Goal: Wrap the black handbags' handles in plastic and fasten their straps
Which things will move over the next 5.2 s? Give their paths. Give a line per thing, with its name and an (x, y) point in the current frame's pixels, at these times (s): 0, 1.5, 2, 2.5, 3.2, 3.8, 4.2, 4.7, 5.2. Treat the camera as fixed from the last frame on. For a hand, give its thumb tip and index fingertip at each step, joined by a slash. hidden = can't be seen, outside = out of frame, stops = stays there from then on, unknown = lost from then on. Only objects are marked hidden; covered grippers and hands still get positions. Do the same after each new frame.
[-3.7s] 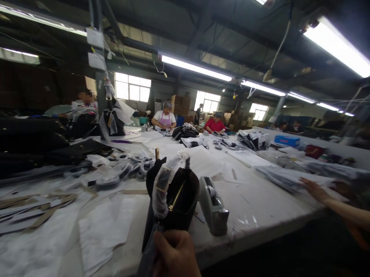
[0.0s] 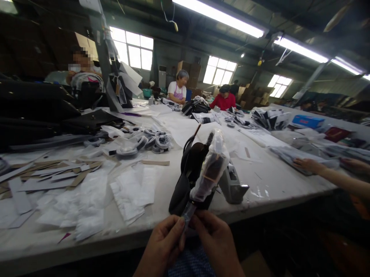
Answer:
black handbag: (195, 181) hidden (216, 179) (211, 156) (190, 177) (196, 171) (199, 175) (198, 178) (200, 178)
translucent plastic wrapping sheet: (136, 189) (136, 189) (136, 189) (136, 189) (136, 189) (136, 189) (137, 185) (139, 184) (161, 188)

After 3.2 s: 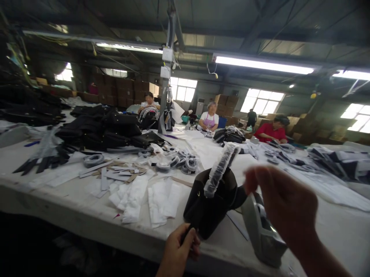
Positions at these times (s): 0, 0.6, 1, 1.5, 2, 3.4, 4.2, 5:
black handbag: (212, 202) (218, 197) (220, 203) (220, 206) (221, 207) (230, 207) (233, 210) (242, 216)
translucent plastic wrapping sheet: (165, 200) (165, 200) (166, 197) (167, 197) (187, 205) (172, 263) (206, 241) (222, 238)
left hand: (196, 227)/(198, 240) (176, 195)/(174, 196) (171, 196)/(170, 190) (178, 187)/(174, 186) (188, 201)/(187, 200) (181, 243)/(178, 240) (212, 227)/(210, 229) (219, 235)/(216, 230)
right hand: (244, 170)/(238, 179) (206, 207)/(204, 220) (209, 222)/(205, 235) (208, 221)/(200, 225) (209, 223)/(199, 219) (214, 219)/(209, 213) (214, 224)/(211, 248) (231, 242)/(218, 242)

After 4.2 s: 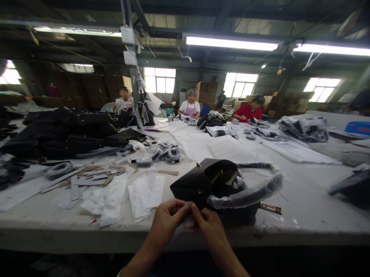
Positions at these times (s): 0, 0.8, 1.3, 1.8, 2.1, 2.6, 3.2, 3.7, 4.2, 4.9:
black handbag: (209, 187) (218, 190) (220, 191) (219, 191) (219, 192) (218, 194) (217, 195) (211, 195) (191, 200) (191, 195)
translucent plastic wrapping sheet: (184, 222) (199, 214) (202, 213) (208, 216) (209, 219) (191, 233) (204, 223) (191, 210) (182, 208) (178, 207)
left hand: (190, 207)/(190, 209) (198, 213)/(196, 209) (201, 207)/(201, 212) (202, 217)/(206, 218) (199, 222)/(207, 219) (183, 265)/(197, 259) (207, 224)/(207, 227) (198, 209)/(196, 212) (185, 209)/(185, 216) (183, 208)/(182, 210)
right hand: (191, 204)/(192, 226) (207, 216)/(198, 219) (209, 214)/(199, 213) (210, 211)/(201, 219) (220, 214)/(203, 221) (210, 213)/(202, 227) (228, 228)/(219, 239) (238, 140)/(233, 143) (178, 137)/(180, 148) (250, 189)/(246, 199)

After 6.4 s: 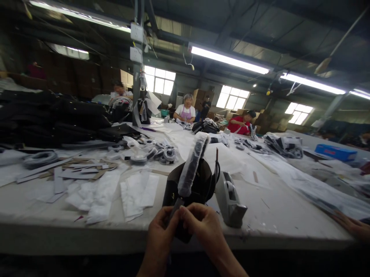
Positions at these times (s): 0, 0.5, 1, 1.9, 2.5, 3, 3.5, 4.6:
left hand: (182, 209)/(181, 211) (181, 212)/(181, 216) (176, 204)/(177, 222) (179, 212)/(177, 225) (179, 214)/(177, 229) (175, 213)/(176, 229) (176, 214)/(176, 231) (160, 194)/(161, 189)
right hand: (180, 207)/(180, 220) (178, 205)/(183, 222) (179, 216)/(177, 224) (183, 218)/(181, 227) (181, 216)/(177, 229) (182, 218)/(172, 227) (184, 214)/(167, 216) (214, 194)/(220, 182)

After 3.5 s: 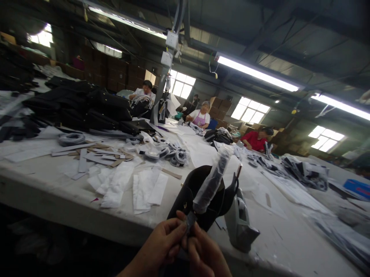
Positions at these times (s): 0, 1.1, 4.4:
left hand: (189, 220)/(185, 238) (173, 195)/(173, 191) (158, 157)/(158, 155)
right hand: (197, 222)/(177, 219) (228, 209)/(234, 198) unknown

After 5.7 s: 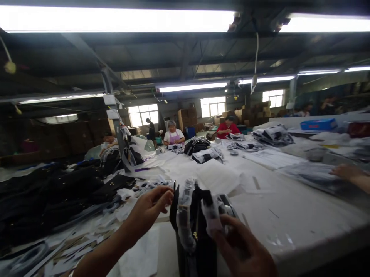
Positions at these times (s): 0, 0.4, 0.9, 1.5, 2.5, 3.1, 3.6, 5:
black handbag: (192, 235) (192, 235) (192, 235) (192, 235) (178, 239) (177, 234) (177, 230) (181, 236)
coiled strap in plastic: hidden (191, 203) (190, 197) (190, 201) (166, 200) (169, 195) (170, 195) (177, 198)
brown cardboard strip: hidden hidden hidden (234, 234) (206, 229) (197, 202) (187, 211) (180, 198)
left hand: (175, 194)/(178, 197) (192, 196)/(192, 197) (189, 195)/(185, 193) (192, 198)/(194, 199) (170, 200)/(165, 194) (171, 197)/(172, 197) (171, 196)/(172, 195) (179, 204)/(182, 203)

